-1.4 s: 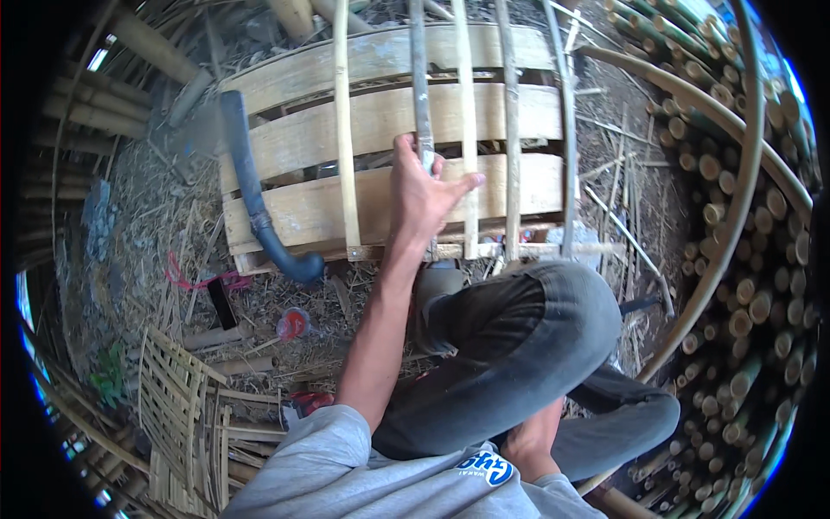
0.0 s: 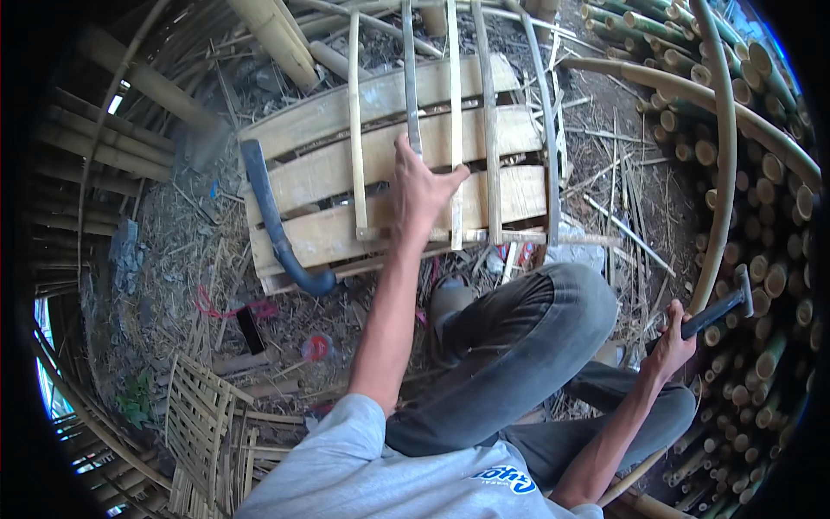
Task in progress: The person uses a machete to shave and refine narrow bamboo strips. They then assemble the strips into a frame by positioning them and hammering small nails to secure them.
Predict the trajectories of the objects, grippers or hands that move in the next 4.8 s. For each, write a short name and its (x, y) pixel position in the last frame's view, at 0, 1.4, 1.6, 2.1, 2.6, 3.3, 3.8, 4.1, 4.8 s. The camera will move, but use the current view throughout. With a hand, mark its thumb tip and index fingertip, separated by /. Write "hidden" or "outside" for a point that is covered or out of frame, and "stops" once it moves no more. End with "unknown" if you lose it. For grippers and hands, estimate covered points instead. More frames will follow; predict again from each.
hammer with dark handle: (716, 311) (688, 306) (681, 316) (666, 299) (665, 303) (657, 293) (655, 292) (648, 276) (616, 255)
pale narrow bamboo strip: (456, 110) (455, 95) (472, 101) (509, 118) (471, 99) (422, 113) (431, 112) (424, 119) (419, 109)
bamboo slat frame: (412, 110) (469, 123) (485, 120) (514, 125) (505, 107) (423, 123) stops
left hand: (466, 167)/(415, 138) (464, 122)/(473, 138) (480, 122)/(488, 139) (520, 133)/(517, 154) (500, 143)/(493, 161) (439, 155)/(424, 159) (442, 126)/(440, 139) (430, 141)/(439, 158) (412, 110)/(430, 124)
right hand: (681, 303)/(682, 313) (653, 297)/(655, 306) (651, 309)/(653, 321) (638, 302)/(643, 310) (635, 305)/(641, 313) (628, 297)/(634, 305) (630, 297)/(627, 301) (614, 280)/(613, 286) (604, 244)/(599, 247)

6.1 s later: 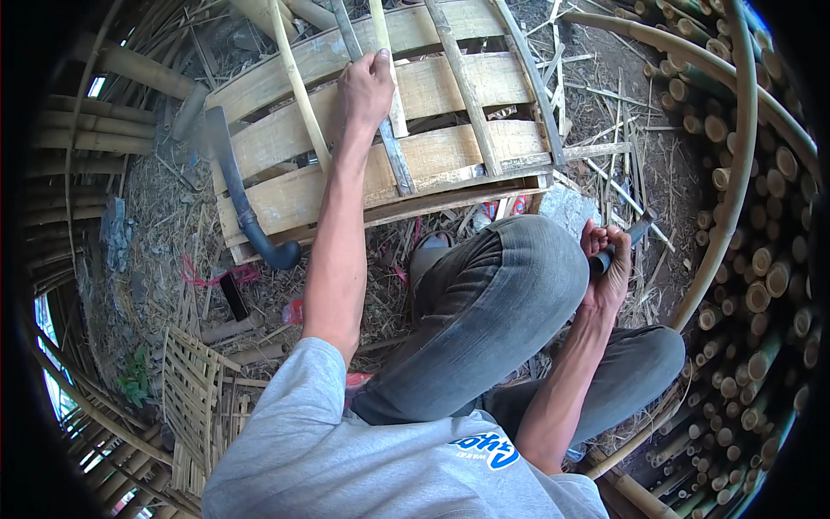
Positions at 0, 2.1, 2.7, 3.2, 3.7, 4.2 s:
hammer with dark handle: (622, 241) (624, 238) (621, 235) (593, 232) (572, 232) (566, 234)
pale narrow bamboo strip: (381, 32) (421, 81) (438, 78) (443, 67) (441, 86) (433, 55)
left hand: (383, 50)/(382, 69) (436, 123)/(425, 137) (451, 129)/(431, 100) (461, 128)/(452, 116) (458, 168)/(444, 111) (461, 168)/(459, 129)
right hand: (616, 230)/(611, 234) (622, 233)/(612, 236) (607, 230)/(599, 235) (565, 243)/(572, 245) (539, 249)/(550, 249) (528, 256)/(543, 253)

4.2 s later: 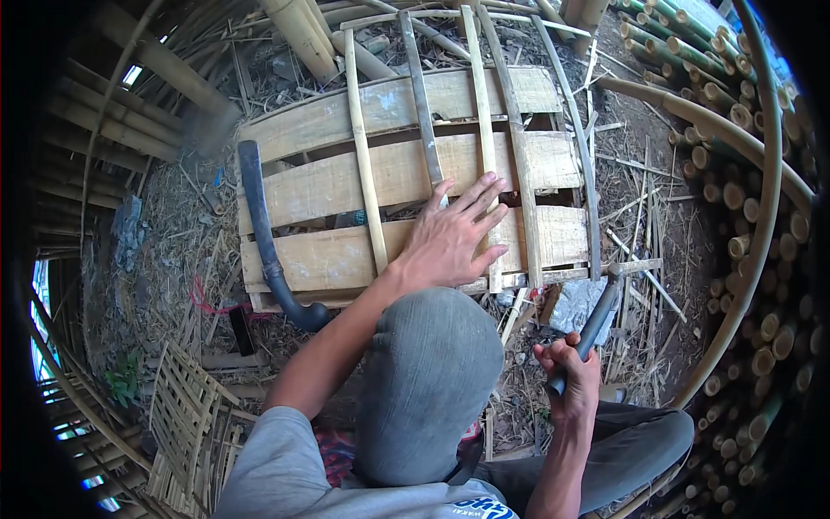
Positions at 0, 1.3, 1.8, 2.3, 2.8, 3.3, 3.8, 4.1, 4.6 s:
hammer with dark handle: (595, 322) (589, 323) (568, 267) (569, 270) (553, 245) (553, 241) (552, 247) (564, 248) (546, 324)
pale narrow bamboo strip: (485, 127) (479, 170) (486, 167) (490, 180) (491, 170) (492, 187) stops
left hand: (501, 250)/(503, 208) (500, 255)/(498, 171) (500, 249)/(504, 177) (495, 239)/(498, 169) (499, 248)/(505, 230) (493, 279)/(501, 268) (499, 281)/(498, 269) (494, 281)/(493, 271) (497, 284)/(494, 276)
right hand: (557, 343)/(571, 339) (544, 332)/(557, 334) (505, 293)/(521, 297) (511, 289)/(527, 293) (513, 287)/(527, 290) (509, 280)/(522, 283) (501, 274)/(517, 280) (530, 277)/(536, 299) (522, 360)/(522, 378)

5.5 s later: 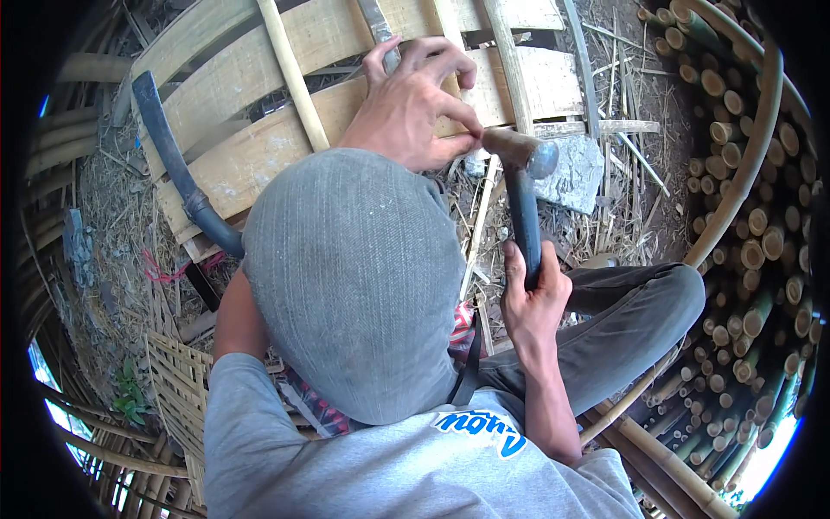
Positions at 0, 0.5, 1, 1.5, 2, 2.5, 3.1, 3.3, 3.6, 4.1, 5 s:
hammer with dark handle: (523, 205) (563, 211) (599, 212) (598, 130) (572, 125) (551, 175) (538, 179) (527, 183) (565, 169) (533, 119) (537, 117)
pale narrow bamboo strip: (449, 23) (443, 7) outside outside outside outside outside outside outside outside (446, 13)
left hand: (469, 145)/(465, 136) (468, 144)/(468, 136) (478, 136)/(479, 125) (467, 146)/(463, 136) (456, 152)/(452, 143) (471, 140)/(463, 133) (475, 143)/(470, 132) (476, 141)/(472, 131) (476, 139)/(472, 128) (473, 136)/(470, 123) (470, 147)/(494, 72)
right hand: (513, 249)/(526, 265) (528, 256)/(530, 273) (555, 214)/(544, 250) (561, 146)/(554, 170) (547, 137)/(550, 184) (565, 181)/(534, 218) (554, 183)/(524, 231) (542, 180)/(518, 232) (550, 168)/(530, 210) (485, 120)/(490, 130) (501, 122)/(500, 133)

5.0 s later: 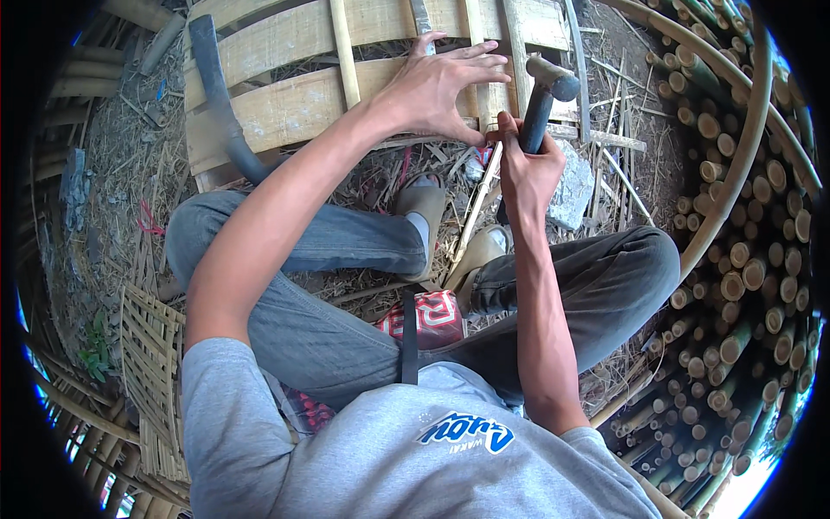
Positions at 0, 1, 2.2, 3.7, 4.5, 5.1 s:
hammer with dark handle: (536, 117) (528, 115) (548, 155) (549, 151) (540, 156) (552, 156)
left hand: (475, 137)/(504, 77) (480, 129)/(486, 112) (489, 126)/(482, 119) stops
right hand: (505, 116)/(503, 127) (499, 116)/(501, 127) (544, 163)/(512, 196) (555, 158)/(526, 205) (548, 163)/(525, 212) (561, 162)/(528, 211)

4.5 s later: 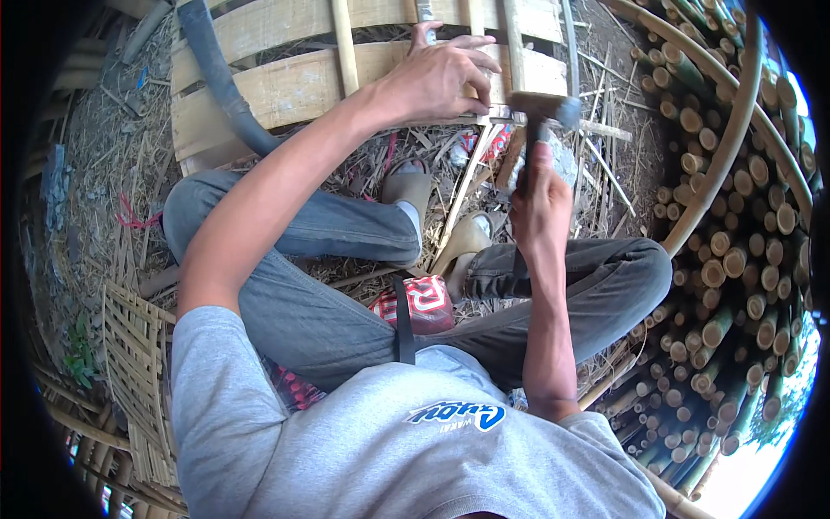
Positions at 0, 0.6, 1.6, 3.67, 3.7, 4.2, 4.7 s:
hammer with dark handle: (536, 143) (549, 142) (558, 148) (598, 161) (599, 164) (601, 149) (602, 150)
pale narrow bamboo strip: (475, 16) (479, 19) (485, 33) (540, 4) (542, 7) (541, 15) (551, 28)
bamboo slat frame: (424, 13) (424, 13) (424, 13) outside outside outside (508, 6)
left hand: (483, 109)/(478, 107) (485, 111)/(479, 104) (486, 110)/(482, 104) (537, 126)/(534, 122) (537, 124)/(534, 120) (539, 107)/(537, 102) (549, 115)/(547, 108)
right hand: (544, 150)/(520, 196) (557, 149)/(522, 195) (547, 147)/(522, 194) (601, 137)/(599, 145) (601, 135)/(599, 145) (606, 120)/(600, 130) (611, 123)/(606, 133)

